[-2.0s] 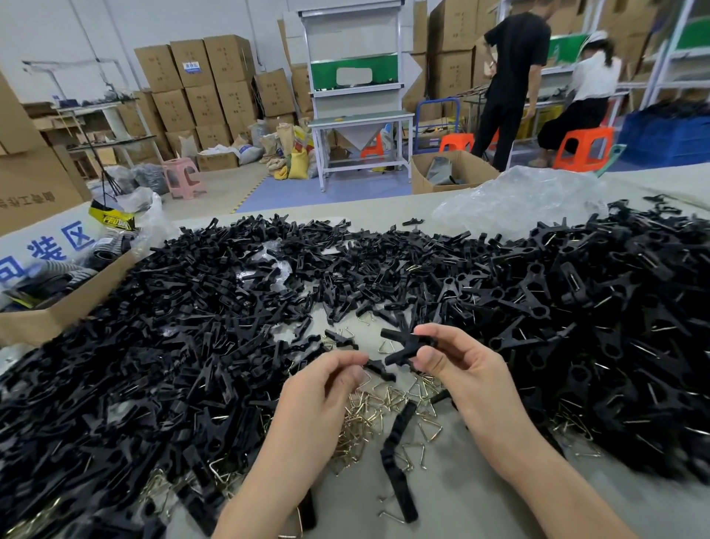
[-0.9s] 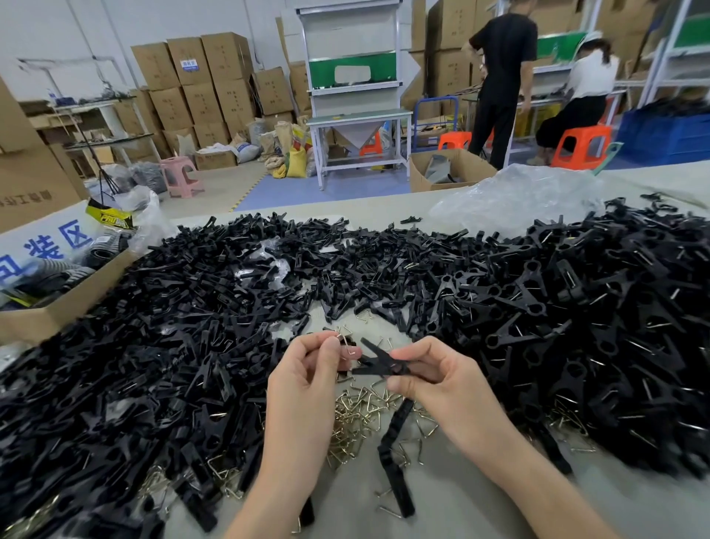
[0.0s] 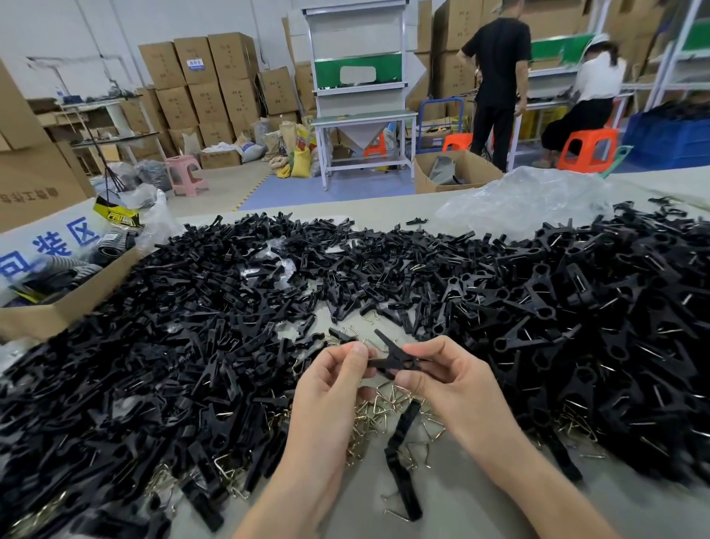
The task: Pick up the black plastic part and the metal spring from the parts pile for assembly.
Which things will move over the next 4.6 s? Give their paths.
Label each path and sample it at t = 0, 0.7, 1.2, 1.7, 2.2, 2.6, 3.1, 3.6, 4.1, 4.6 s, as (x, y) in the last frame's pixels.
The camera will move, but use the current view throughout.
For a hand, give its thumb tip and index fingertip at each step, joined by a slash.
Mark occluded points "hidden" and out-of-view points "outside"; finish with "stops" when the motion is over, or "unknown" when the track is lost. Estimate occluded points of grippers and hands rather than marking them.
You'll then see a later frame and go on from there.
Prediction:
black plastic clip: (393, 358) (424, 332) (420, 333) (421, 332) (400, 354) (385, 362) (382, 364) (387, 381) (376, 387) (376, 384)
metal wire spring: hidden hidden hidden hidden (345, 341) (364, 349) (369, 357) hidden hidden hidden
left hand: (359, 347)/(376, 352) (391, 381)/(375, 365) (407, 400)/(409, 375) (390, 386)/(402, 381) (337, 345)/(343, 341) (362, 346)/(364, 345) (364, 350)/(366, 353) (381, 358)/(406, 381) (406, 379)/(410, 413) (401, 382)/(398, 413)
right hand: (392, 377)/(400, 351) (430, 336)/(433, 320) (425, 340)/(430, 323) (427, 341)/(432, 323) (399, 368)/(406, 341) (381, 382)/(393, 354) (379, 385)/(391, 358) (379, 399)/(378, 364) (383, 419)/(368, 364) (386, 421)/(371, 366)

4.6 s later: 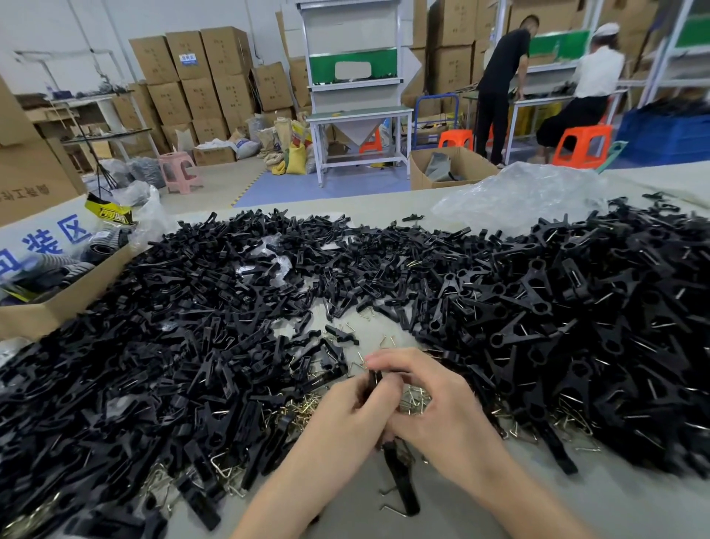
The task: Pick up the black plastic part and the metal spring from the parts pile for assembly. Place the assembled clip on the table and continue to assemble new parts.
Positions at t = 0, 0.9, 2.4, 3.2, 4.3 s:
black plastic clip: hidden (381, 362) (399, 337) (391, 343) (423, 317)
left hand: (398, 379)/(395, 410) (353, 371)/(354, 348) (369, 344)/(358, 303) (379, 353)/(389, 337) (385, 391)/(385, 384)
right hand: (383, 418)/(368, 363) (374, 362)/(371, 333) (400, 341)/(388, 323) (391, 348)/(378, 323) (418, 332)/(421, 308)

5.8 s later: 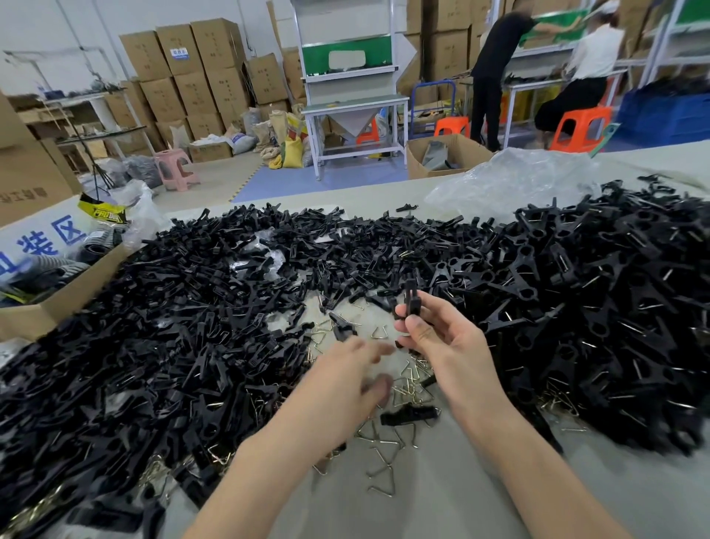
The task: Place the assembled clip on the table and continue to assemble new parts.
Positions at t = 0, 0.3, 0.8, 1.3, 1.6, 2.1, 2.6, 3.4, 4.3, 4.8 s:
black plastic clip: (412, 304) (412, 306) (404, 315) (387, 329) (387, 333) (367, 348) (360, 352) (358, 359) hidden hidden
metal wire spring: hidden hidden (378, 368) (362, 365) (344, 339) (350, 343) hidden hidden hidden hidden
left hand: (391, 371)/(397, 342) (409, 385)/(401, 368) (373, 370)/(371, 374) (359, 358)/(369, 358) (333, 341)/(348, 335) (347, 339)/(355, 344) (344, 349)/(371, 357) (374, 369)/(399, 391) (332, 347)/(333, 329) (327, 345)/(323, 331)
right hand: (405, 321)/(407, 295) (404, 321)/(407, 296) (398, 326)/(397, 301) (383, 342)/(377, 313) (383, 346)/(372, 316) (372, 361)/(355, 329) (366, 367)/(354, 331) (357, 403)/(342, 354) (387, 308)/(381, 296) (347, 338)/(347, 324)

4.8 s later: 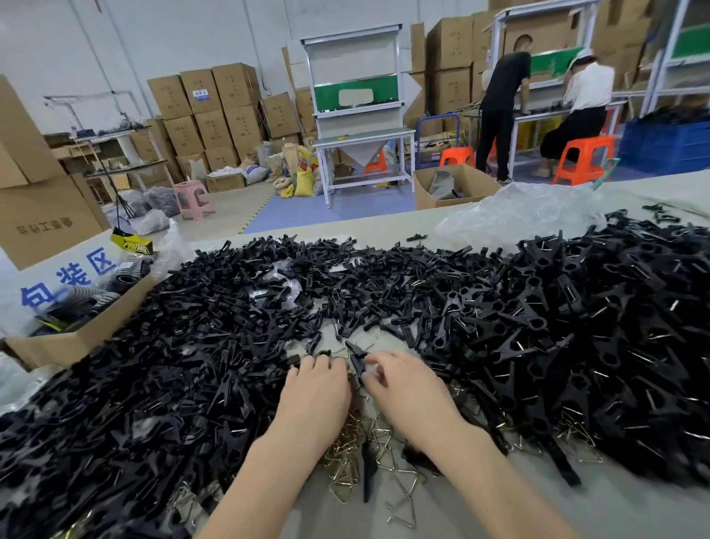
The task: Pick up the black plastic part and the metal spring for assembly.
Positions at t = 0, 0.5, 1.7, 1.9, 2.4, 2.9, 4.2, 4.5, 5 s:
black plastic clip: (359, 366) (383, 355) (403, 376) (394, 387) (385, 391) (385, 390) (372, 383) (372, 377) (417, 344)
left hand: (343, 373)/(339, 359) (324, 363)/(328, 354) (385, 391)/(390, 378) (381, 395)/(391, 377) (370, 393)/(385, 369) (367, 390)/(380, 368) (377, 382)/(377, 378) (384, 382)/(376, 360) (392, 404)/(388, 394)
right hand: (364, 366)/(363, 352) (382, 365)/(368, 363) (408, 370)/(392, 355) (397, 380)/(379, 364) (389, 387)/(370, 374) (393, 387)/(374, 371) (383, 389)/(382, 370) (393, 383)/(381, 371) (430, 349)/(427, 340)

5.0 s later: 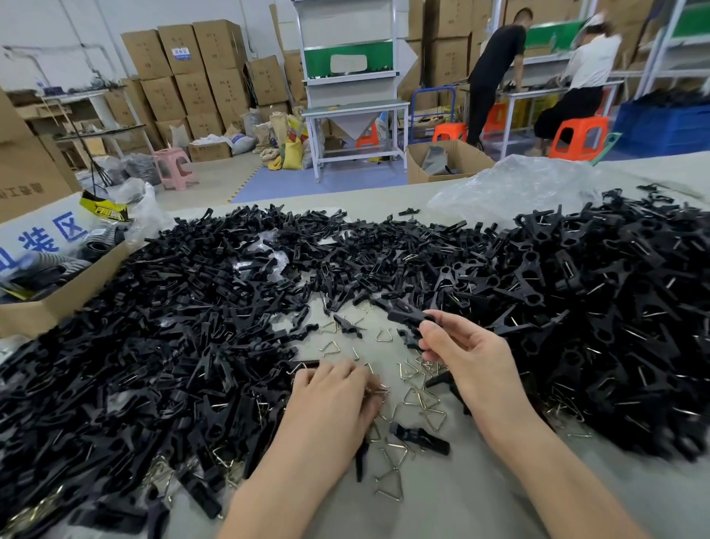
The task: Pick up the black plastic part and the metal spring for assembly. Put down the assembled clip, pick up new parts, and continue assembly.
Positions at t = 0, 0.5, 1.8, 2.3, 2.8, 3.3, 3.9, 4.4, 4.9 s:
black plastic clip: (410, 318) (396, 325) (374, 364) (369, 361) hidden hidden (394, 328) hidden hidden
metal wire spring: (378, 389) (348, 332) (356, 371) hidden hidden hidden hidden hidden hidden
left hand: (382, 379)/(378, 369) (338, 339)/(344, 340) (348, 365)/(354, 331) (359, 355)/(389, 369) (359, 336)/(400, 391) (361, 344)/(400, 369) (355, 334)/(391, 350) (278, 318)/(252, 303) (326, 311)/(297, 298)
right hand: (424, 323)/(421, 314) (403, 338)/(404, 317) (387, 376)/(377, 346) (378, 377)/(367, 346) (364, 398)/(353, 367) (362, 392)/(357, 365) (391, 337)/(387, 314) (402, 322)/(384, 311) (396, 332)/(379, 322)

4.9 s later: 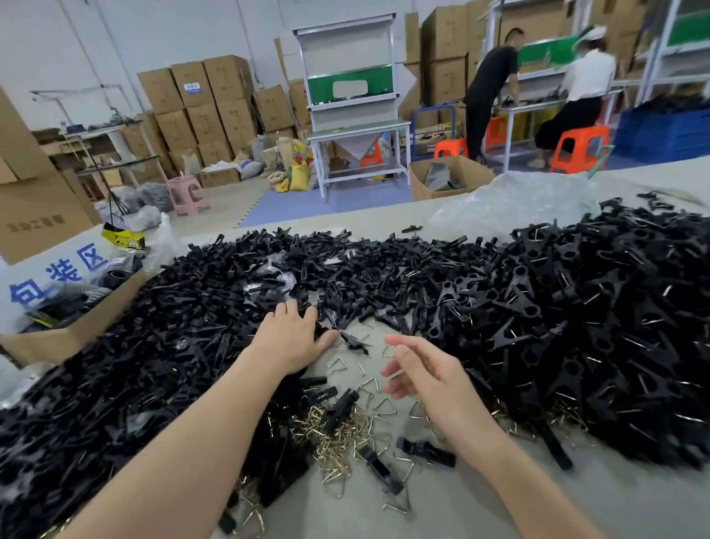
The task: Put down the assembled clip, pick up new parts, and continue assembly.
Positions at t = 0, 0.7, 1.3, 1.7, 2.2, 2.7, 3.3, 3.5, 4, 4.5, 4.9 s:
black plastic clip: hidden (313, 360) (388, 372) (402, 360) (384, 365) (392, 368) stops
left hand: (332, 329)/(305, 318) (324, 358)/(309, 354) (401, 360)/(398, 362) (374, 355)/(371, 324) (369, 362)/(379, 348) (385, 373)/(388, 358) (383, 374)/(390, 360) (383, 372)/(390, 361) (381, 372)/(390, 362) (387, 375)/(391, 363) (373, 367)/(392, 359)
right hand: (399, 348)/(382, 339) (400, 346)/(387, 327) (404, 343)/(380, 343) (412, 343)/(395, 329) (398, 355)/(385, 341) (403, 355)/(392, 335) (401, 355)/(387, 336) stops

